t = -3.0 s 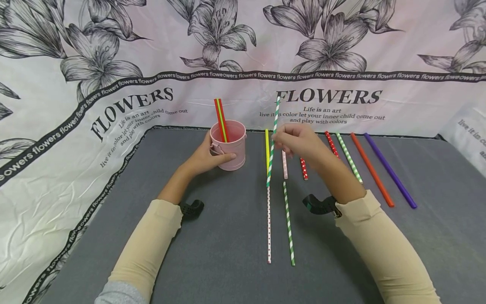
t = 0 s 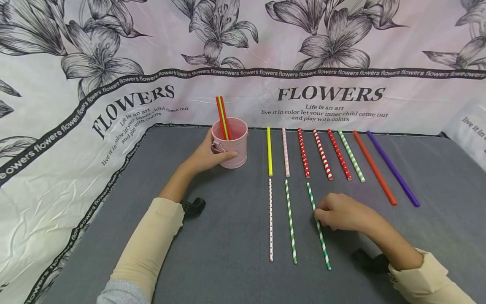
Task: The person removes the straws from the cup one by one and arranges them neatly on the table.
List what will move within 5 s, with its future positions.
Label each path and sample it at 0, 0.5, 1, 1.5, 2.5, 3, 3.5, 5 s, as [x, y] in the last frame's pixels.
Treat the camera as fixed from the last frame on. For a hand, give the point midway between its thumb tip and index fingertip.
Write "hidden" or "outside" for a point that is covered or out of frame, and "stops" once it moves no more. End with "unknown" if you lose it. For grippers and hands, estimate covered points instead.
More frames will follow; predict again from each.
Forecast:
lime green straw: [226, 127] [226, 127] [226, 127] [226, 127] [219, 125] [221, 125] [229, 123] [236, 114]
right hand: [324, 219] [314, 192] [252, 143] [233, 128] [226, 134] [229, 129] [234, 127] [240, 118]

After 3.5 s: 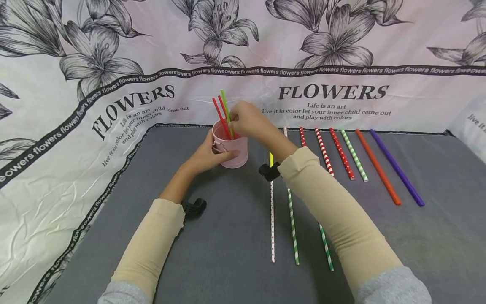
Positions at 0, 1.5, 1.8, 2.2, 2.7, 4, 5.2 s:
lime green straw: [229, 123] [237, 114] [244, 108] [259, 99] [275, 117] [324, 202] [351, 223]
right hand: [234, 127] [241, 117] [247, 113] [260, 101] [279, 112] [326, 191] [346, 213]

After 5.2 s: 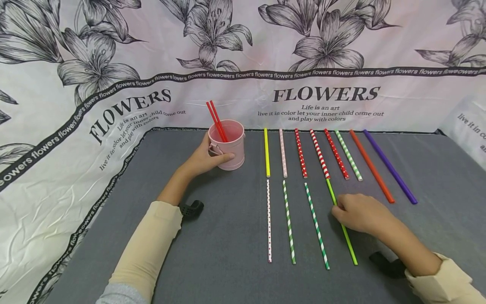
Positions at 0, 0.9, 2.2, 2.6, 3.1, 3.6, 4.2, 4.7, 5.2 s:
lime green straw: [341, 220] [326, 190] stops
right hand: [341, 213] [337, 209] [249, 173] [230, 142] [228, 134] [224, 134] [224, 136] [227, 138] [226, 131]

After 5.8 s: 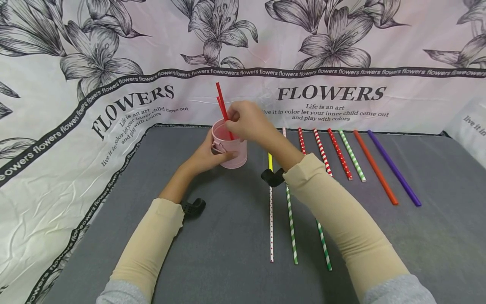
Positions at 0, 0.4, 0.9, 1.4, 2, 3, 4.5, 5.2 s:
red straw: [227, 118] [228, 113] [232, 108] [243, 98] [255, 103] [285, 153] [341, 201] [363, 222]
right hand: [231, 124] [233, 119] [236, 112] [246, 102] [261, 107] [290, 148] [346, 195] [363, 215]

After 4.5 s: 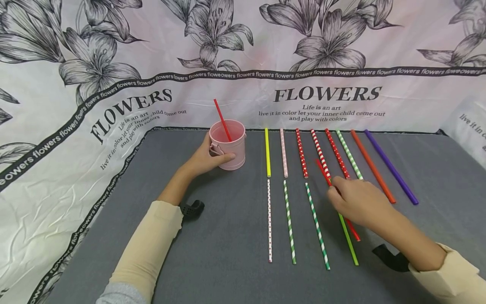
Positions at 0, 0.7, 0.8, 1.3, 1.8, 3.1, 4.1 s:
red straw: [338, 200] [361, 221] [363, 221] [366, 222] [366, 223] [359, 218] [359, 218]
right hand: [343, 194] [360, 214] [361, 216] [365, 216] [365, 217] [323, 183] [241, 134]

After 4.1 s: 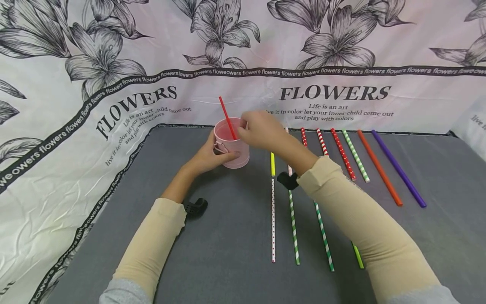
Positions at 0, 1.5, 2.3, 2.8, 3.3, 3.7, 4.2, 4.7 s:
red straw: [230, 126] [226, 122] [230, 121] [240, 98] [247, 87] [259, 105] [277, 131] [292, 154]
right hand: [246, 132] [235, 130] [234, 124] [244, 102] [250, 93] [265, 107] [281, 131] [300, 154]

